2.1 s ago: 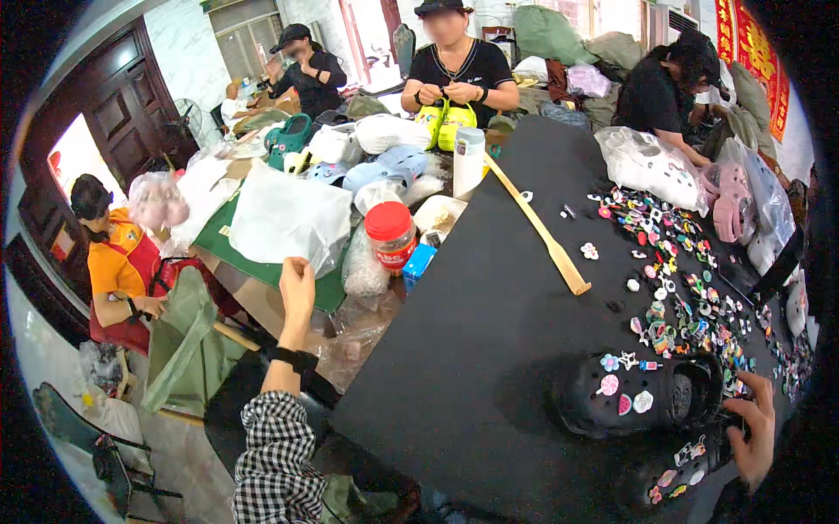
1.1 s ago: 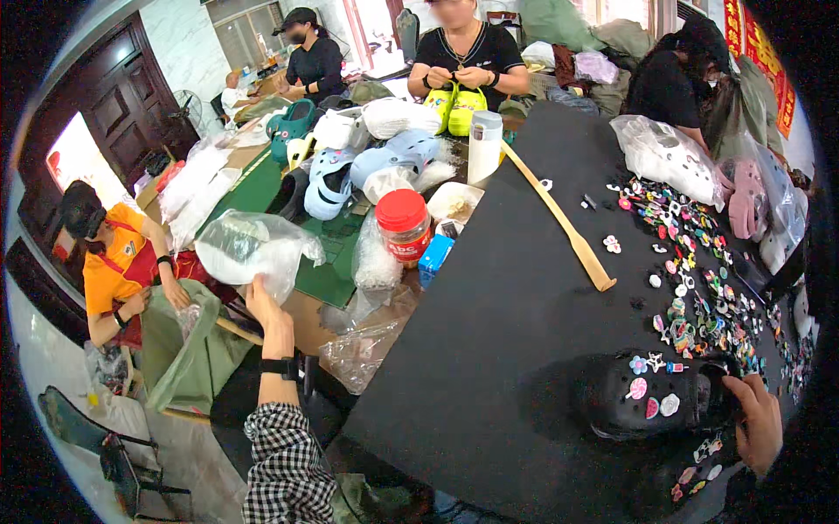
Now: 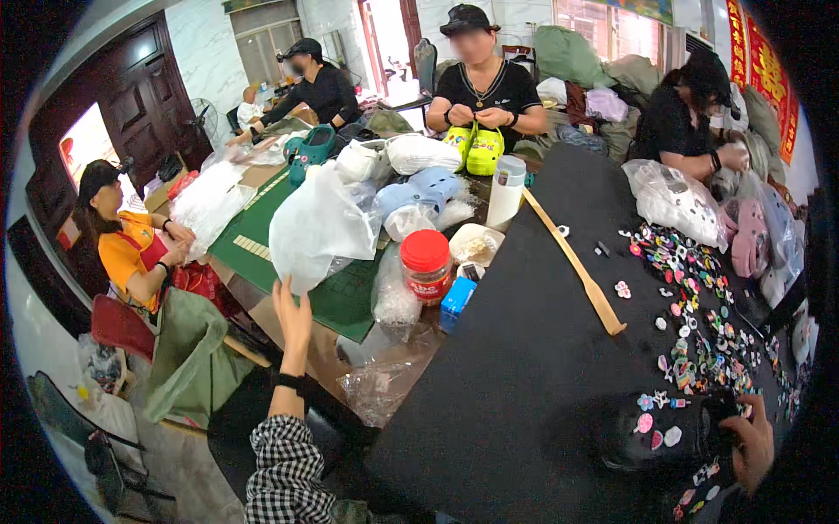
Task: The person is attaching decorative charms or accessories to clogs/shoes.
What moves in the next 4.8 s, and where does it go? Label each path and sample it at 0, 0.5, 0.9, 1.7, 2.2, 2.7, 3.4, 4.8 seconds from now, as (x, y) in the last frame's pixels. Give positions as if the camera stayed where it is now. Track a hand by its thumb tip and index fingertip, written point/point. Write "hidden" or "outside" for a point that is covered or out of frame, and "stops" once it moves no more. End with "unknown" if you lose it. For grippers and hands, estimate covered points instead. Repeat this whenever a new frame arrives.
translucent white plastic bag: (319, 225) (336, 240) stops
black clog with watermelon charm: (666, 428) (661, 424) (696, 448) (645, 486) (643, 479) (645, 493) (638, 494) (653, 506)
black clog with sunglasses charm: (695, 487) (694, 508) outside outside outside outside outside outside
left hand: (303, 296)/(288, 274) (337, 359)/(342, 340) (477, 509)/(473, 450) (575, 470)/(579, 464) outside/(553, 498) (537, 521)/(562, 471) outside outside
right hand: (738, 449)/(733, 433) (725, 463)/(724, 456) outside/(645, 487) outside outside outside outside (654, 496)/(655, 490)

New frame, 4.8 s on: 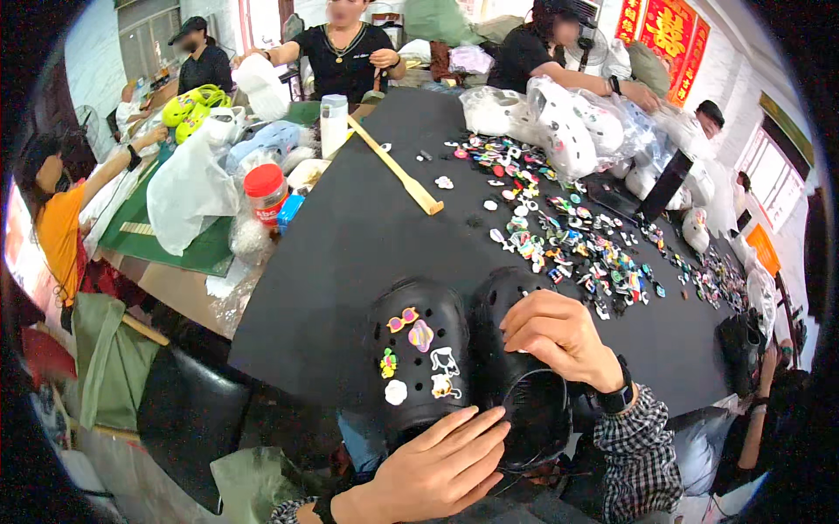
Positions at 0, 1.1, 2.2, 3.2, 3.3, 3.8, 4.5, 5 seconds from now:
black clog with watermelon charm: (522, 371) (522, 371) (522, 371) (522, 371) (522, 371) (522, 371) (483, 376) (481, 376)
black clog with sunglasses charm: (419, 373) (436, 344) (404, 333) stops
white oblong shoe charm: hidden hidden hidden hidden hidden (574, 250) (515, 344) (513, 359)
left hand: (497, 472)/(501, 442) (495, 455)/(502, 413) (480, 468)/(483, 437) (520, 474)/(537, 431) (533, 467)/(552, 420) (521, 464)/(535, 440) (452, 458)/(430, 419) (495, 472)/(521, 420)
right hand: (515, 348)/(518, 346) (511, 328)/(508, 327) (590, 267)/(588, 263) (557, 268)/(565, 260) (556, 267)/(565, 259) (572, 255)/(580, 244) (530, 350)/(523, 339) (527, 358)/(522, 346)

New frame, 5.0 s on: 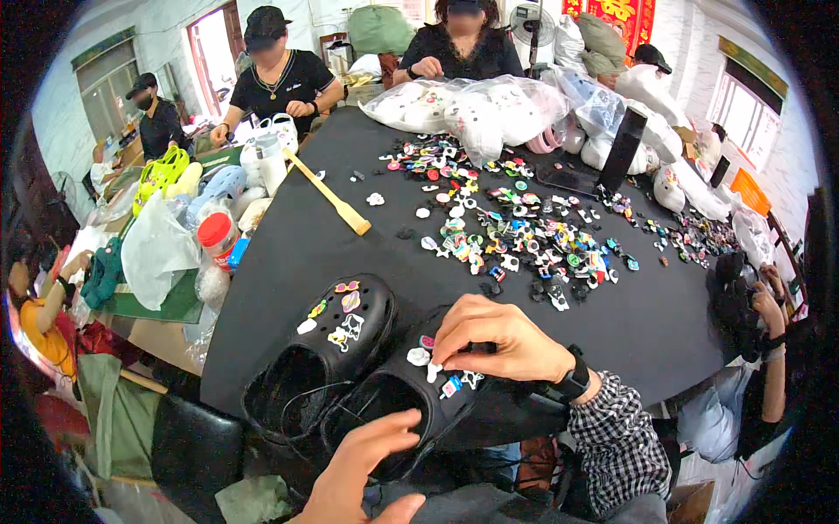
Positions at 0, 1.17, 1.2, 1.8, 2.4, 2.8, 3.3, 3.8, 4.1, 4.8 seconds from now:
black clog with watermelon charm: (400, 393) (415, 392) (413, 393) (411, 397) (413, 398) (412, 401) (409, 412) (412, 417) (417, 425) (415, 426)
white oblong shoe charm: (433, 372) (431, 411) (432, 412) (442, 422) (444, 422) (441, 424) (436, 429) (439, 435) stops
left hand: (405, 491)/(416, 441) (406, 438)/(410, 429) (406, 436)/(409, 430) (410, 422)/(403, 448) (412, 429)/(407, 449) (417, 429)/(413, 444) (414, 438)/(419, 443) (420, 456)/(423, 457) (433, 466)/(431, 465) (429, 475)/(425, 451)
right hand: (450, 370)/(441, 358) (449, 406)/(443, 399) (450, 408)/(443, 401) (457, 419)/(447, 413) (458, 421)/(461, 411) (452, 421)/(452, 407) (446, 414)/(398, 367) (450, 423)/(398, 374) (436, 422)/(397, 379) (438, 421)/(400, 379)

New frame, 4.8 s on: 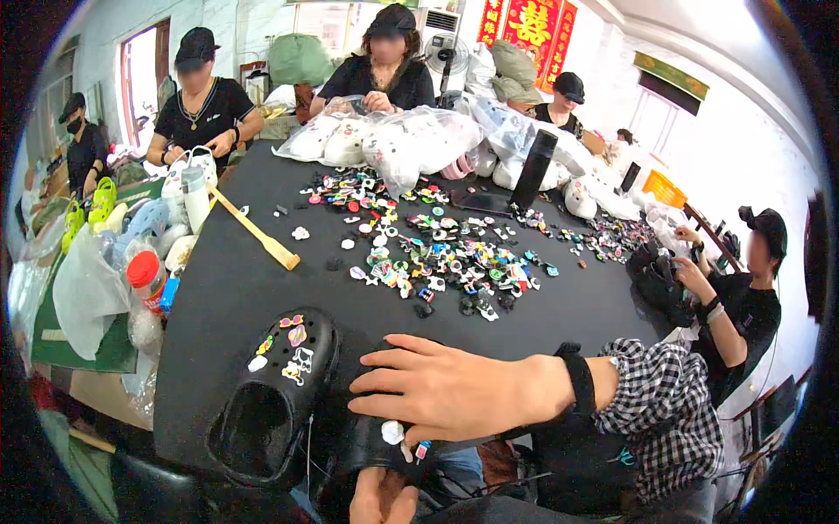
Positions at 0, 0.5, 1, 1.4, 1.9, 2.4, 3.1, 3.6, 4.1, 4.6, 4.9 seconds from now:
black clog with watermelon charm: (380, 445) (383, 417) (394, 396) (404, 394) (402, 394) (395, 379) (382, 387) (382, 387) (382, 387) (382, 387) (391, 383)
black clog with sunglasses charm: (274, 396) (274, 396) (274, 396) (274, 396) (274, 396) (274, 396) (274, 396) (274, 396) (275, 385) (236, 411) (245, 420)
white oblong shoe charm: (406, 452) (397, 426) (403, 400) (421, 395) (417, 394) (415, 376) (407, 357) (407, 357) (407, 357) (407, 357) (418, 353)
left hand: (411, 488)/(398, 466) (381, 484)/(360, 441) (385, 464)/(368, 414) (395, 454)/(382, 405) (391, 453)/(381, 405) (397, 429)/(383, 387) (247, 439)/(236, 395) (278, 444)/(267, 428) (290, 471)/(267, 430) (315, 498)/(259, 455) (315, 505)/(278, 460)
right hand: (405, 434)/(362, 399) (417, 308)/(397, 292) (500, 237)/(494, 232) (495, 247)/(489, 237) (485, 259)/(473, 241) (488, 246)/(478, 243) (479, 253)/(468, 255) (445, 289)/(439, 280) (452, 286)/(445, 276) (411, 321)/(405, 309) (411, 473)/(409, 443)

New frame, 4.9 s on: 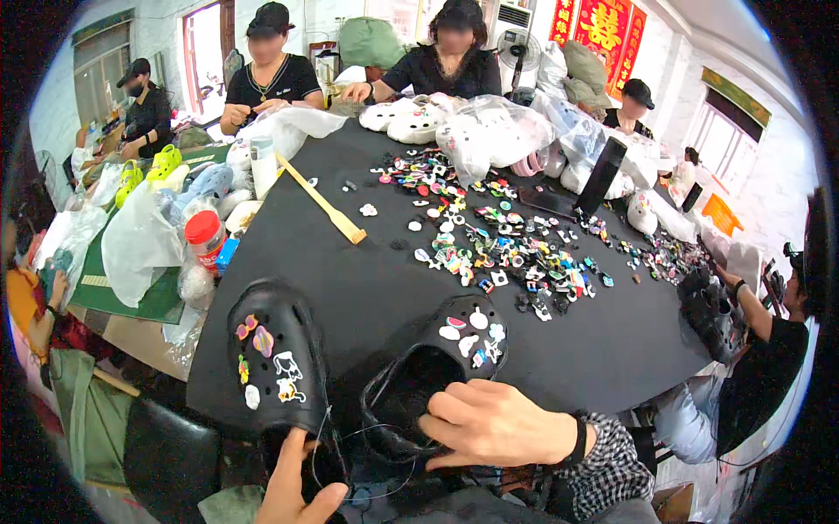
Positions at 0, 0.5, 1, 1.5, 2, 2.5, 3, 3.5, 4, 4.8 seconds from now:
black clog with watermelon charm: (435, 371) (478, 370) (525, 366) (539, 351) stops
black clog with sunglasses charm: (282, 386) (326, 402) (380, 407) (404, 426) (411, 418) (413, 418) (415, 423) (419, 427) (419, 427) (400, 439)
white oblong shoe charm: (468, 345) (511, 337) hidden hidden hidden hidden hidden hidden hidden hidden
purple shoe charm: hidden hidden hidden hidden (499, 418) (442, 451) (422, 452) (426, 457) (418, 457) hidden
left hand: (334, 479)/(307, 430) (361, 478)/(367, 440) (394, 464)/(404, 485) (408, 460)/(419, 464) (410, 464)/(418, 440) (415, 465)/(416, 437) (422, 468)/(421, 437) (430, 470)/(429, 441) (430, 470)/(427, 437) (423, 478)/(431, 489)
right hand: (437, 463)/(444, 433) (511, 427)/(501, 417) (578, 403)/(559, 383) (455, 470)/(448, 456) (497, 425)/(480, 410) (455, 452)/(448, 442) (434, 451)/(431, 438) (440, 455)/(437, 442) (436, 454)/(430, 444) (421, 456)/(374, 428)

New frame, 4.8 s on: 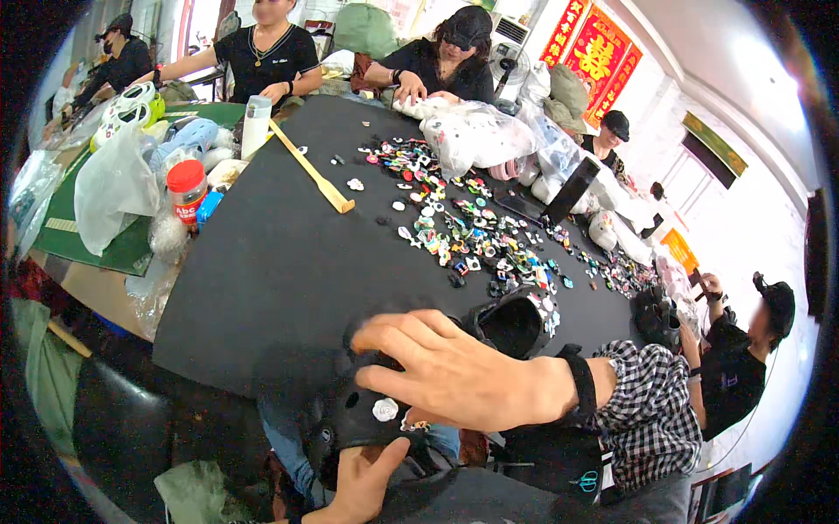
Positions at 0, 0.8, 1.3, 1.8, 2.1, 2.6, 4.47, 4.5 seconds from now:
black clog with watermelon charm: (511, 326) (511, 326) (511, 326) (511, 326) (511, 326) (510, 339) (459, 361) (458, 361)
black clog with sunglasses charm: (383, 403) (389, 411) (385, 414) (375, 392) (379, 381) (379, 364) (366, 359) (364, 359)
white oblong shoe charm: hidden hidden hidden hidden hidden (552, 324) (463, 348) (462, 349)
purple shoe charm: hidden hidden hidden (393, 408) (385, 392) (382, 363) (369, 334) (367, 334)
left hand: (407, 443)/(414, 455) (411, 459)/(415, 449) (398, 441)/(410, 464) (387, 430)/(394, 410) (379, 410)/(391, 393) (380, 399)/(375, 414) (289, 447)/(284, 386) (287, 443)/(278, 385)
right hand: (412, 415)/(372, 382) (407, 415)/(339, 372) (389, 407)/(339, 368) (414, 399)/(383, 326) (466, 389)/(464, 348) (467, 394)/(476, 351) (395, 452)/(372, 421) (395, 451)/(372, 420)

